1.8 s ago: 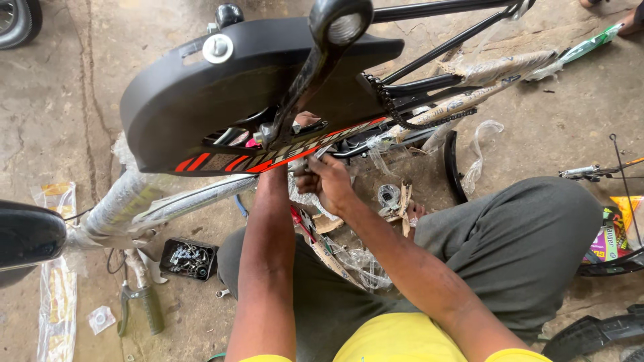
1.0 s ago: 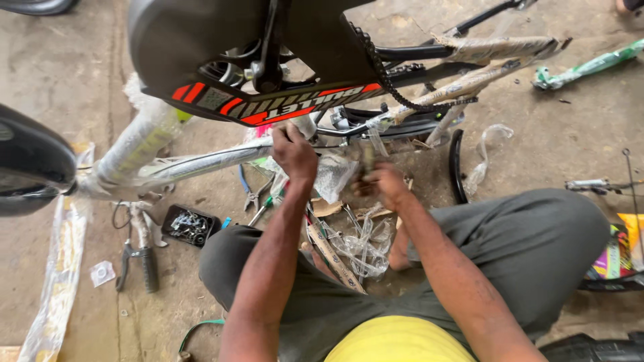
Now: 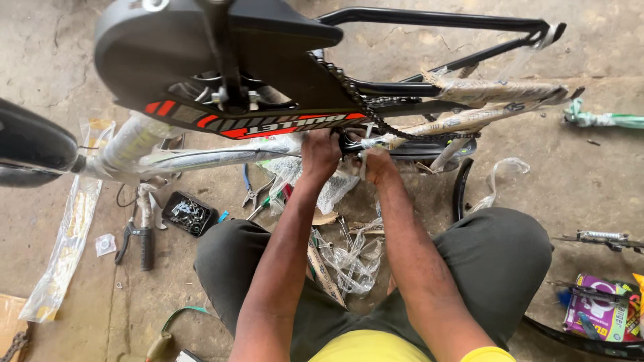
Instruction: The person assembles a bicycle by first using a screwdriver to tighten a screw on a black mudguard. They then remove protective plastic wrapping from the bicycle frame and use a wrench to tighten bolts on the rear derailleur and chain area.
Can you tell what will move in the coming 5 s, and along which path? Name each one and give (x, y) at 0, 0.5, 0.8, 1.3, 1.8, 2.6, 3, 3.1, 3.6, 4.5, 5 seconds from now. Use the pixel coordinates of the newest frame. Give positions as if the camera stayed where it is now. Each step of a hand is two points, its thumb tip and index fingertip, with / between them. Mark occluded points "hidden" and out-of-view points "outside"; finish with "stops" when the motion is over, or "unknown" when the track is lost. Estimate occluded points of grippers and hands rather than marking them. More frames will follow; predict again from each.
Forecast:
small silver wrench: (363, 165) (361, 169) (361, 168) (317, 212) (311, 158) hidden hidden hidden (328, 146) (310, 142) (315, 140)
left hand: (336, 133)/(336, 131) (336, 139)/(337, 148) (330, 136)/(335, 138) (305, 156)/(310, 145) (289, 137)/(290, 137) (285, 142)/(289, 152) (292, 146)/(297, 152) (299, 150)/(303, 157) (322, 164)/(323, 168) (294, 119)/(303, 118) (294, 124)/(300, 119)
right hand: (356, 141)/(350, 137) (353, 133)/(352, 136) (353, 137)/(352, 136) (315, 211)/(311, 209) (304, 176)/(305, 183) (300, 140)/(297, 145) (309, 137)/(306, 142) (314, 140)/(312, 142) (323, 154)/(320, 161) (301, 145)/(300, 149) (306, 145)/(305, 150)

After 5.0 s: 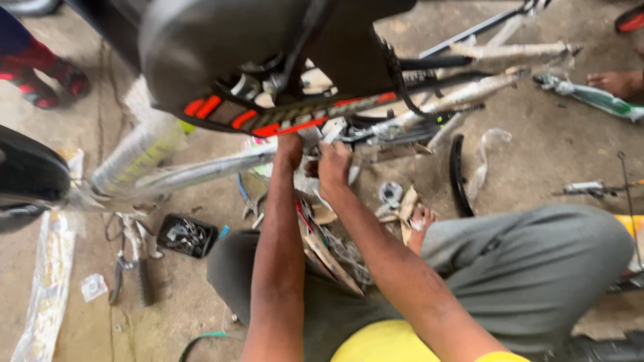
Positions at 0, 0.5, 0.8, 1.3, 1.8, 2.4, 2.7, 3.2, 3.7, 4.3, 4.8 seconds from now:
small silver wrench: (331, 136) (338, 139) (324, 151) (324, 132) (332, 132) (344, 145) (333, 153) (329, 134) (344, 144) (333, 137) (340, 133)
left hand: (296, 126)/(301, 121) (293, 134)/(298, 134) (294, 134)/(298, 129) (298, 123)/(304, 127) (295, 123)/(305, 126) (293, 140)/(299, 134) (295, 134)/(303, 132) (295, 126)/(302, 131) (297, 132)/(303, 131) (294, 124)/(303, 124) (296, 124)/(304, 125)
right hand: (322, 141)/(321, 147) (337, 142)/(331, 147) (318, 160)/(315, 164) (317, 136)/(312, 140) (318, 136)/(318, 144) (342, 156)/(340, 161) (330, 165)/(329, 171) (320, 140)/(316, 145) (341, 154)/(338, 157) (326, 142)/(322, 149) (336, 142)/(330, 146)

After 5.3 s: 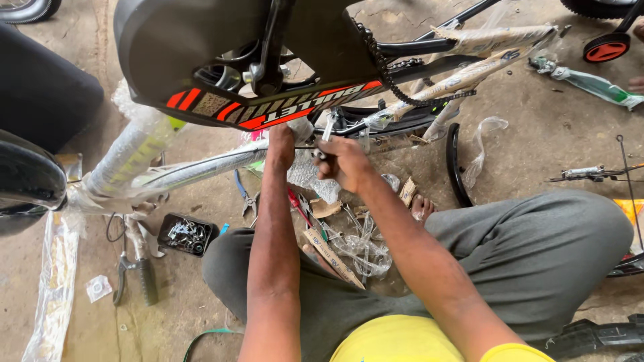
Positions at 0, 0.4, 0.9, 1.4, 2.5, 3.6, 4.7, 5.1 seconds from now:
small silver wrench: (327, 132) (320, 128) (309, 131) (309, 131) (309, 127) (378, 146) hidden hidden
left hand: (291, 126)/(299, 127) (288, 121)/(295, 125) (289, 117)/(299, 120) (292, 114)/(302, 117) (288, 116)/(298, 116) (333, 124)/(327, 114) (348, 117)/(344, 112) (353, 118)/(347, 123)
right hand: (322, 142)/(319, 148) (312, 130)/(305, 133) (316, 124)/(310, 127) (317, 124)/(312, 128) (318, 120)/(311, 122) (389, 149)/(386, 147) (361, 141)/(353, 109) (359, 142)/(352, 114)

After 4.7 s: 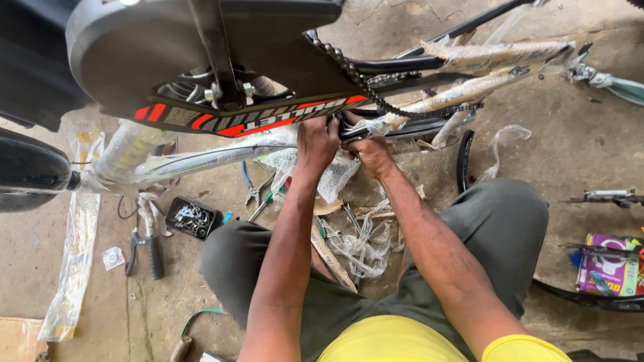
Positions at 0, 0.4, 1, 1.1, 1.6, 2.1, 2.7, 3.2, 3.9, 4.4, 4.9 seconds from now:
right hand: (346, 147)/(343, 113) (346, 148)/(343, 117) (346, 147)/(343, 115) (346, 147)/(344, 118) (347, 145)/(346, 118) (344, 149)/(342, 117) (342, 148)/(340, 132) (345, 147)/(343, 138) (346, 150)/(344, 133) (344, 147)/(342, 125) (348, 144)/(348, 130)

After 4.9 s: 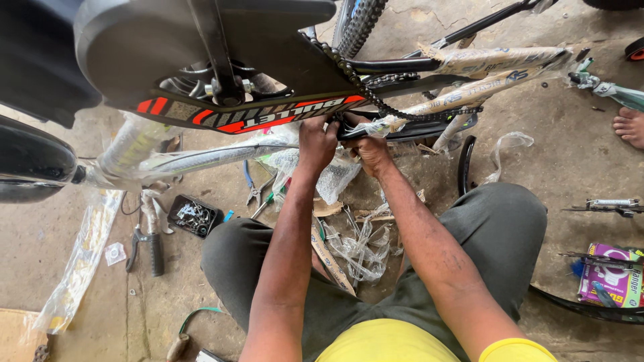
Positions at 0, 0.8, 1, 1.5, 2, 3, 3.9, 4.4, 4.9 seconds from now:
right hand: (347, 145)/(347, 130) (345, 144)/(345, 120) (345, 145)/(345, 118) (345, 143)/(345, 117) (343, 144)/(343, 117) (344, 145)/(344, 131) (343, 144)/(342, 129) (343, 143)/(343, 136) (341, 144)/(343, 117)

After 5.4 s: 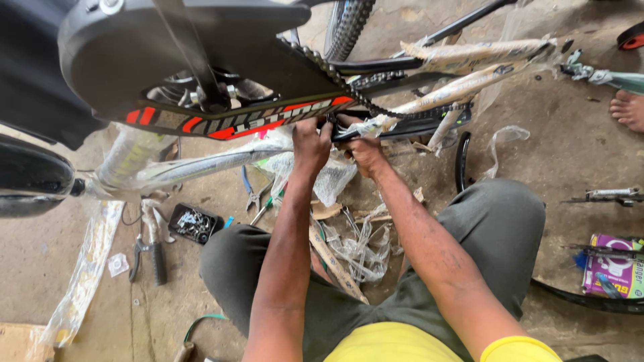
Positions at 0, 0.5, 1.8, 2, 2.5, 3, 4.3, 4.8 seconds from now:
brake caliper with black cable: hidden hidden (339, 125) (337, 126) (339, 124) (333, 127) (319, 192) (321, 188)
left hand: (327, 123)/(327, 119) (330, 124)/(326, 119) (331, 124)/(329, 117) (330, 124)/(329, 122) (328, 123)/(328, 119) (315, 132)/(318, 134) (309, 179)/(310, 178) (319, 189)/(308, 204)
right hand: (338, 147)/(336, 118) (338, 147)/(338, 121) (341, 142)/(342, 121) (340, 141)/(341, 121) (341, 142)/(341, 122) (339, 142)/(341, 123) (315, 227)/(313, 227) (332, 204)/(330, 212)

